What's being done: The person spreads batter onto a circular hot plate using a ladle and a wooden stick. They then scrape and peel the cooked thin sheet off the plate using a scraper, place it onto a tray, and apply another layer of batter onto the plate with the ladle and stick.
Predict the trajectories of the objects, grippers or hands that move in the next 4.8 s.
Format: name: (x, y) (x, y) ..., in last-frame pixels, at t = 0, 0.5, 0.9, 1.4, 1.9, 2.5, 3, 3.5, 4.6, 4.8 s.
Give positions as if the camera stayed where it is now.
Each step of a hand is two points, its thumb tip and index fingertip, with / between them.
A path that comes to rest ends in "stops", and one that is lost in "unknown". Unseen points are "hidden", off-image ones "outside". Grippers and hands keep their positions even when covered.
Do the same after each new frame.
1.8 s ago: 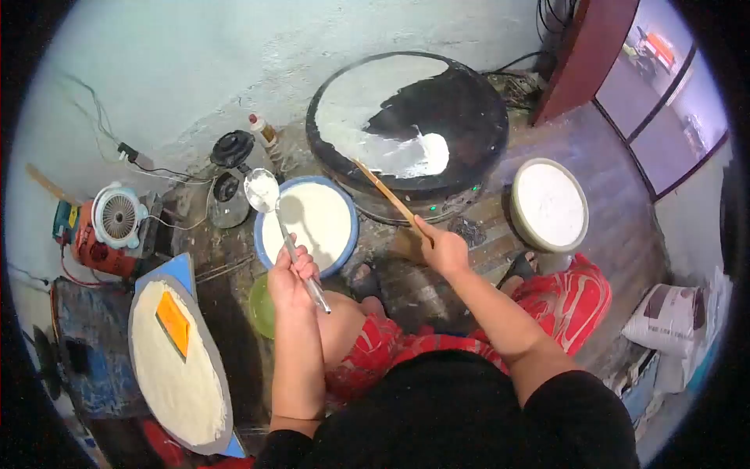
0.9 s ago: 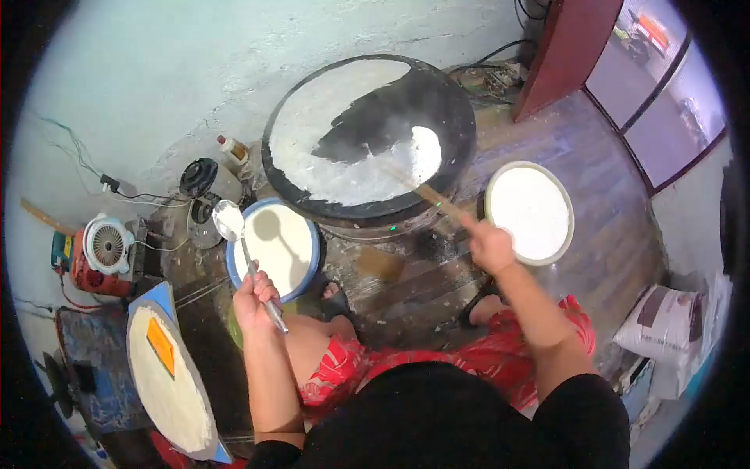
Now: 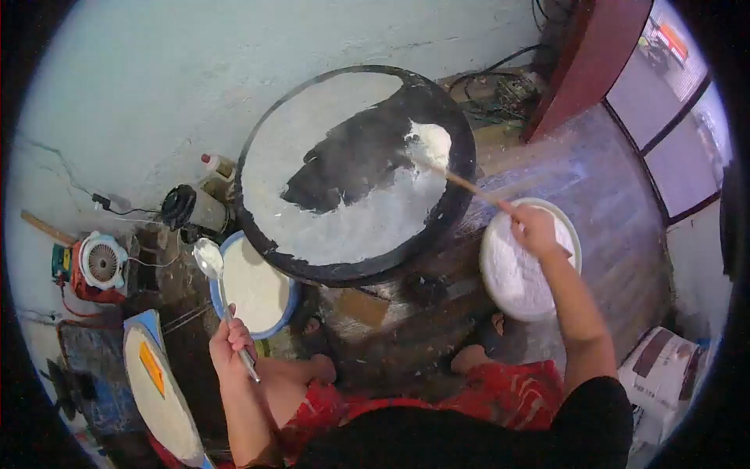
metal ladle: (225, 306) (223, 297) (225, 290) (225, 295) (219, 307) (214, 317) (214, 317) (212, 321) stops
flat wooden spreading stick: (483, 195) (471, 133) (475, 120) (452, 119) (399, 143) (394, 152) (351, 185) (342, 212) (339, 228) (377, 200)
left hand: (223, 318)/(232, 306) (222, 313)/(229, 299) (222, 309)/(231, 296) (221, 312)/(229, 300) (215, 322)/(224, 310) (211, 329)/(217, 318) (212, 331)/(218, 320) stops
right hand: (509, 217)/(493, 198) (494, 153)/(479, 137) (502, 139)/(486, 124) (465, 138)/(459, 129) (426, 154)/(421, 149) (403, 168)/(400, 159) (377, 199)/(373, 190) (377, 217)/(369, 206) (370, 267)/(362, 240) (397, 240)/(392, 218)

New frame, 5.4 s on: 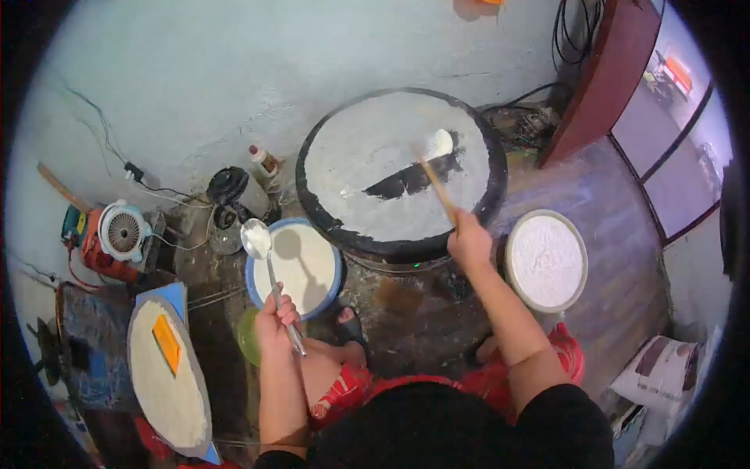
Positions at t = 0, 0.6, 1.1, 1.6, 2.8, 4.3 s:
metal ladle: (274, 285) (279, 282) (281, 283) (278, 284) (277, 287) (305, 285)
flat wooden spreading stick: (443, 195) (492, 172) (462, 193) (436, 208) (424, 241) (484, 233)
left hand: (270, 293)/(279, 284) (273, 294)/(283, 284) (276, 293)/(285, 283) (272, 293)/(282, 284) (272, 295)/(281, 287) (297, 297)/(309, 289)
right hand: (464, 228)/(461, 207) (499, 194)/(497, 181) (484, 211)/(478, 201) (464, 223)/(460, 213) (453, 273)/(447, 250) (499, 254)/(495, 246)

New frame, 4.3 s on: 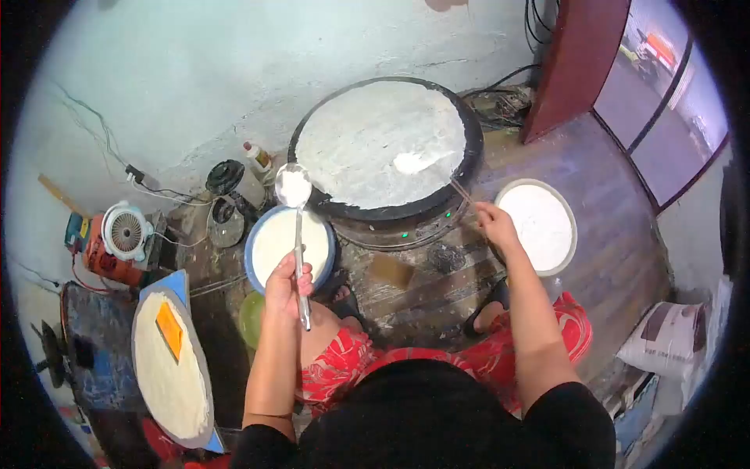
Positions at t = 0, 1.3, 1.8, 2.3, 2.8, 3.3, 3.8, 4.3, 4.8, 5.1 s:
metal ladle: (299, 244) (303, 208) (241, 282) (282, 288) (275, 283) (266, 276) (252, 266) stops
flat wooden spreading stick: (464, 195) (378, 237) (472, 220) (454, 237) (410, 226) (433, 191) (447, 159) (453, 157) (388, 187) (395, 169)
left hand: (292, 255)/(303, 248) (298, 217)/(320, 204) (238, 288)/(247, 283) (279, 303)/(288, 302) (252, 208)/(251, 198) (128, 281)/(120, 210) (112, 263)/(93, 247) (115, 304)/(118, 341) (111, 318)/(121, 343) (100, 328)/(100, 347)
right hand: (480, 213)/(476, 206) (408, 256)/(404, 250) (460, 233)/(457, 238) (450, 258)/(448, 253) (420, 280)/(425, 242) (443, 230)/(446, 211) (456, 182)/(456, 170) (461, 184)/(457, 172) (423, 204)/(421, 193) (417, 199)/(418, 185)

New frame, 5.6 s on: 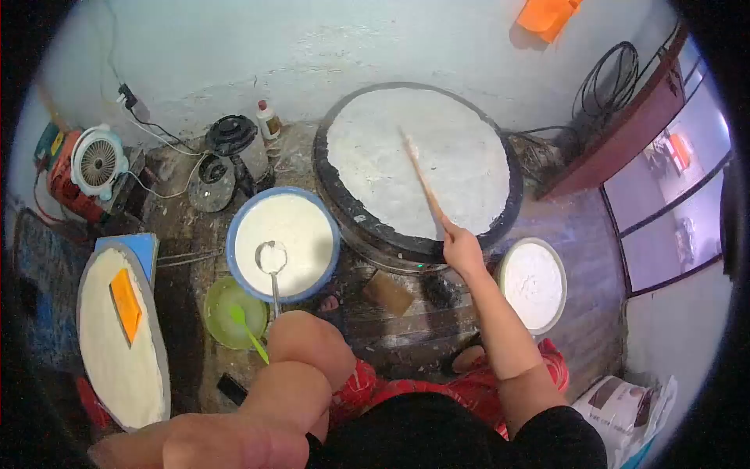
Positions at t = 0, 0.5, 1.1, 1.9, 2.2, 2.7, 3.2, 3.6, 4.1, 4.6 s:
flat wooden spreading stick: (432, 202) (429, 220) (436, 195) (456, 208) (443, 229) (435, 264) (467, 273) (476, 257) (438, 270) (450, 227)
right hand: (448, 236)/(446, 220) (455, 250)/(447, 237) (445, 220)/(444, 210) (466, 234)/(463, 224) (463, 263)/(460, 247) (459, 316)/(455, 298) (471, 333)/(474, 314) (477, 316)/(482, 296) (461, 314)/(457, 298) (460, 256)/(456, 241)

